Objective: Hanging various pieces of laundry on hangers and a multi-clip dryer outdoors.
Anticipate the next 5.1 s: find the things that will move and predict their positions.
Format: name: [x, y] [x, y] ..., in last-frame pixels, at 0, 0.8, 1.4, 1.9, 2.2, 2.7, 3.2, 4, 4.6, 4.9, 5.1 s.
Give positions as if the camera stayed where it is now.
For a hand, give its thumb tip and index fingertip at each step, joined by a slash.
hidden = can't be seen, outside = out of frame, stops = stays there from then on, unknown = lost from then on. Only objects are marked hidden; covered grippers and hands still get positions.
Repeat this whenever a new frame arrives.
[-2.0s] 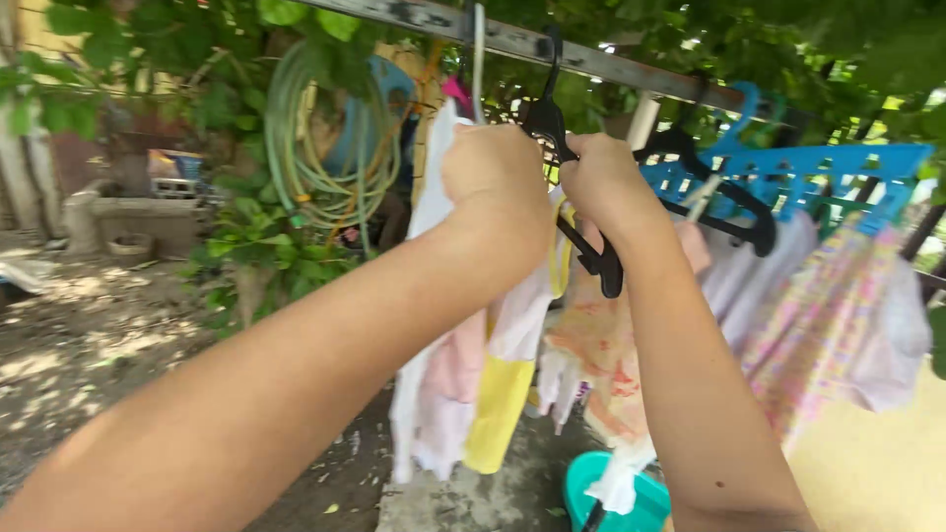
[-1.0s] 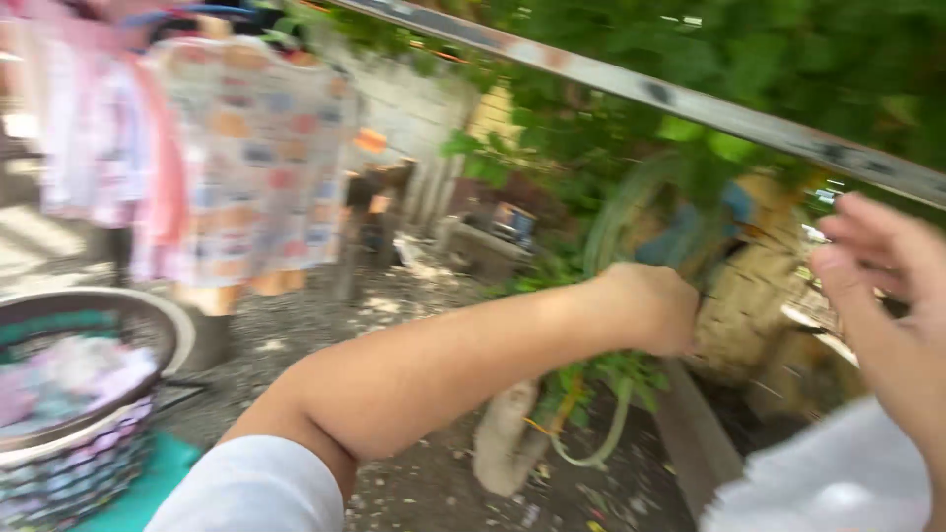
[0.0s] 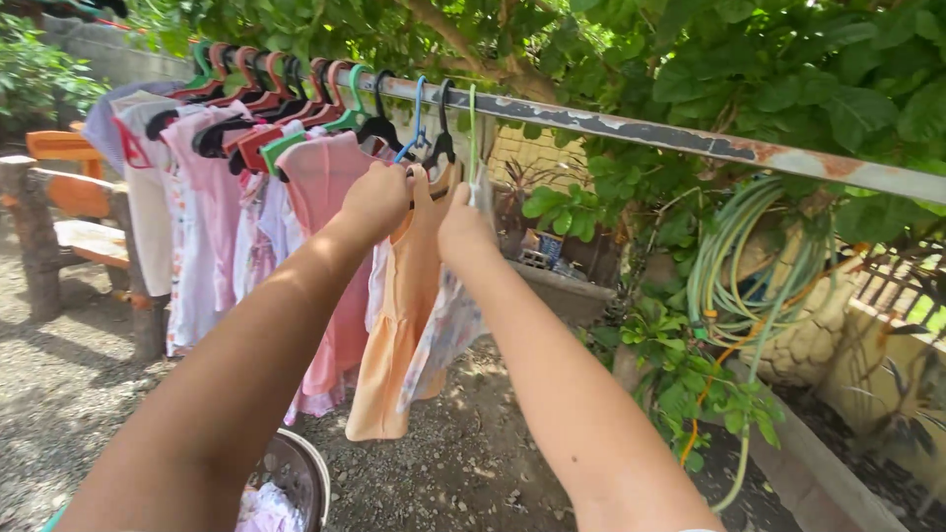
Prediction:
cat-print, peach and white clothes on hangers: [421, 296] [812, 417] outside outside outside outside outside hidden hidden hidden hidden
salmon, lilac and white tops on hangers: [325, 259] [325, 259] [325, 259] [325, 259] [325, 259] [325, 259] [325, 259] [276, 264] [306, 263] [325, 274] [298, 267]
left hand: [414, 182]/[410, 179] [806, 290]/[782, 261] outside outside outside outside outside [174, 158]/[175, 140] [271, 162]/[270, 142] [297, 155]/[300, 139] [249, 156]/[257, 119]
right hand: [442, 224]/[456, 188] outside outside outside outside outside outside [308, 211]/[323, 184] [297, 156]/[316, 157] [304, 148]/[330, 169] [274, 146]/[321, 163]

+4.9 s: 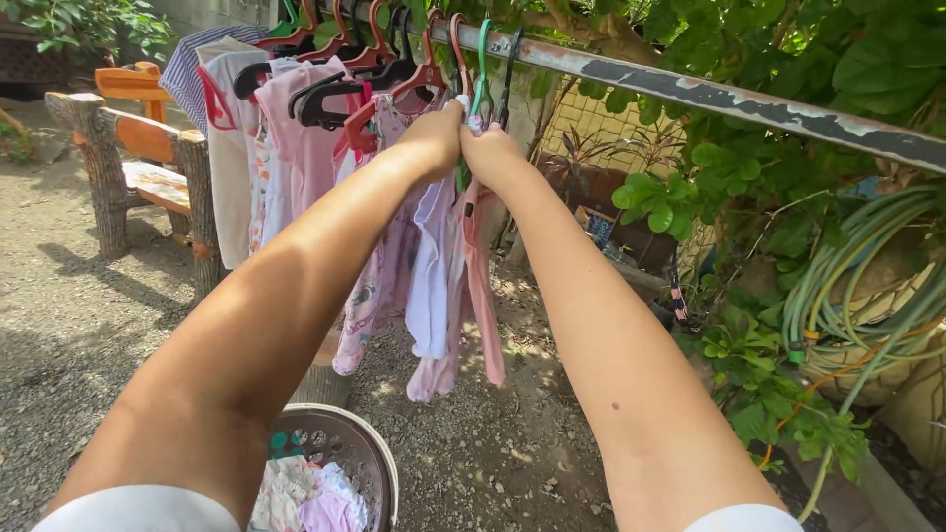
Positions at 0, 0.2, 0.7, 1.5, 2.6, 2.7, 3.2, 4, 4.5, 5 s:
salmon, lilac and white tops on hangers: [451, 259] [430, 251] [415, 249] [774, 394] outside outside outside outside outside outside
left hand: [451, 130]/[451, 109] [403, 130]/[411, 86] [444, 136]/[454, 100] [758, 204]/[775, 163] outside outside outside outside outside outside
right hand: [455, 121]/[471, 144] [432, 120]/[468, 138] [482, 152]/[484, 152] [809, 224]/[810, 233] outside outside outside outside outside outside

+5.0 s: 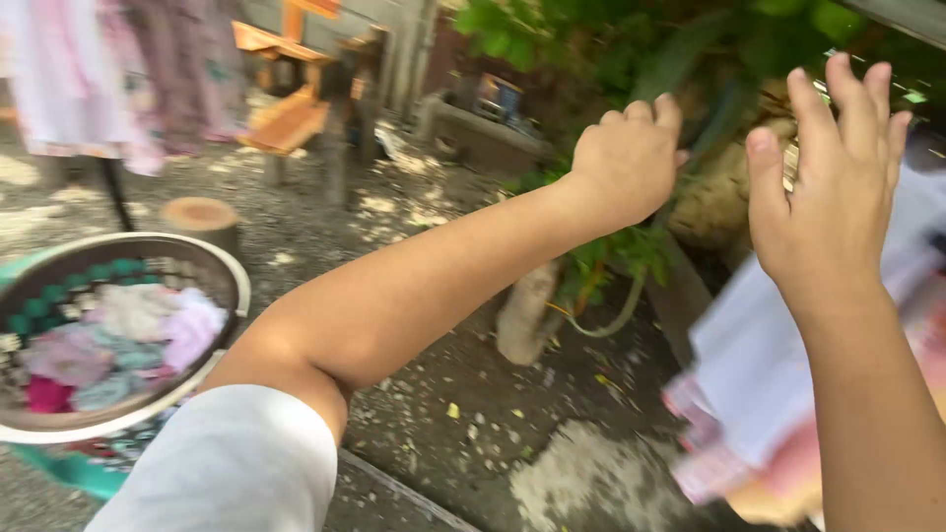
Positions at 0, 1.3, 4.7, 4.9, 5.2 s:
pink cartoon dress and tank tops on hangers: [177, 74] [164, 68] [434, 145] [453, 125] [473, 144]
left hand: [681, 156]/[658, 99] outside unknown
right hand: [751, 133]/[792, 75] outside outside/[593, 3] outside/[620, 21] outside/[559, 27]

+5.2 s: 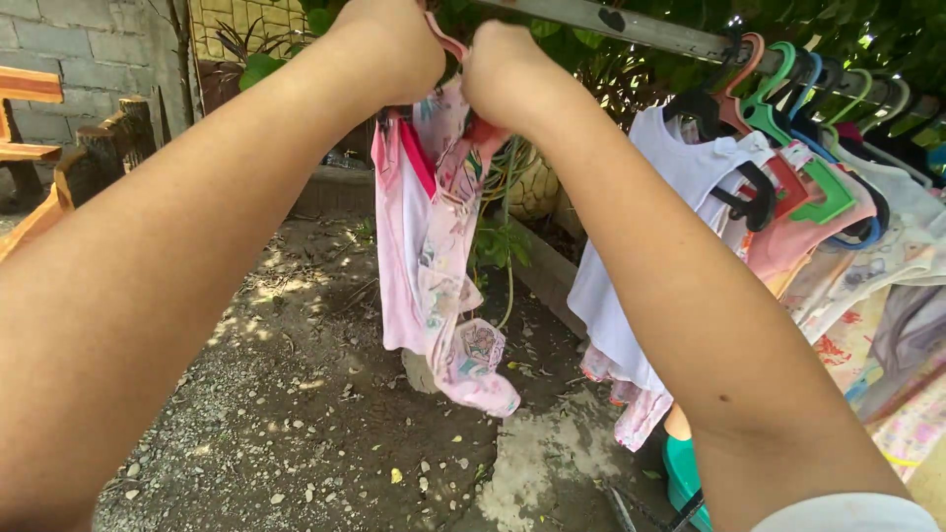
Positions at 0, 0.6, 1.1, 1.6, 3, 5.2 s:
pink cartoon dress and tank tops on hangers: [436, 244] [614, 292] [612, 258] [571, 276] stops
pink shirt and orange-print clothes on hangers: outside outside outside outside outside [196, 232]
left hand: [429, 59]/[417, 58] [663, 126]/[649, 109] [608, 46]/[611, 78] [533, 122]/[489, 77] outside outside
right hand: [465, 66]/[480, 91] [710, 134]/[725, 146] [702, 139]/[712, 155] [624, 92]/[644, 33] [77, 36]/outside [201, 86]/[251, 96]

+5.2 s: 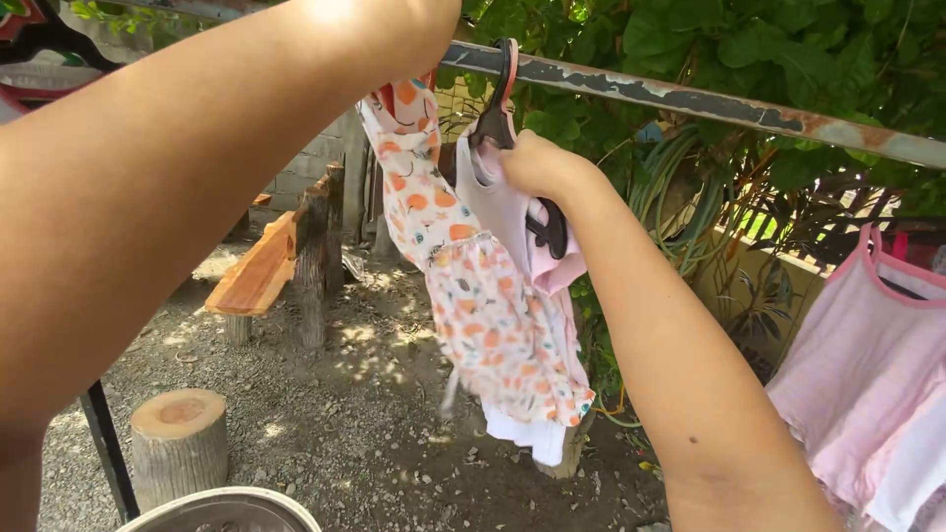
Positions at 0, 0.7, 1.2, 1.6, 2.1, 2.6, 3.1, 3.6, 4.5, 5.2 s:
pink shirt and orange-print clothes on hangers: [495, 281] [501, 299] [536, 292] [608, 308] [860, 363] [758, 383] [738, 427] [738, 427] hidden hidden
left hand: [363, 45]/[353, 41] [533, 168]/[533, 163] [486, 145]/[465, 148] [643, 207]/[644, 202] [844, 227]/[849, 190] [873, 230]/[829, 165] [898, 282]/[866, 180] outside outside [164, 512]/[174, 521]
right hand: [494, 153]/[519, 161] [569, 137]/[579, 145] [561, 120]/[551, 142] [787, 191]/[790, 211] [845, 213]/[851, 215] [935, 255]/[920, 247] outside [317, 503]/[306, 490] outside outside/[228, 512]

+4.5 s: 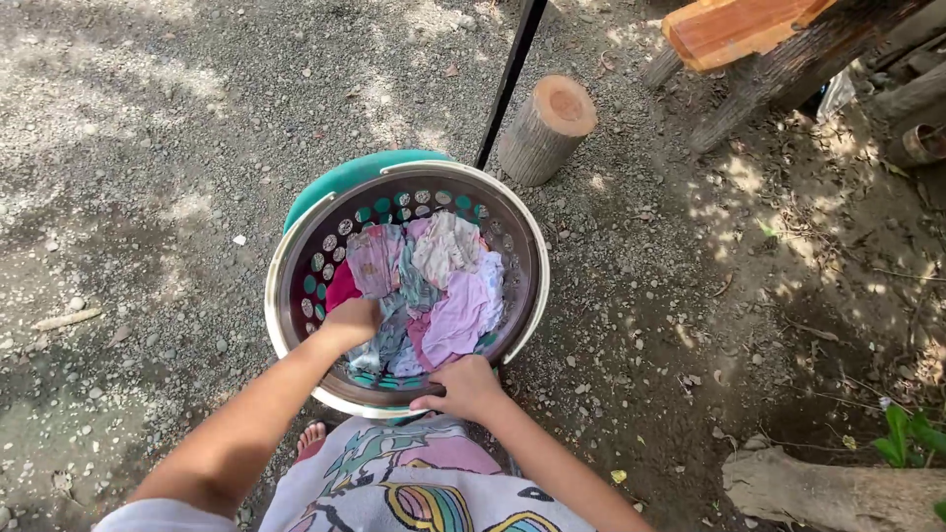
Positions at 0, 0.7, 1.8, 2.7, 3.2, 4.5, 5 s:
mint green leaf-print garment: [392, 310] [426, 287] [358, 318] [360, 344] [368, 348] [418, 60] outside
left hand: [383, 315]/[378, 314] [440, 242]/[440, 254] [301, 223]/[320, 225] [413, 255]/[433, 255] [405, 282]/[399, 244] outside unknown
right hand: [414, 412]/[438, 388] [413, 338]/[473, 280] [448, 269]/[442, 254] [394, 294]/[409, 280] [397, 261]/[369, 219] outside unknown

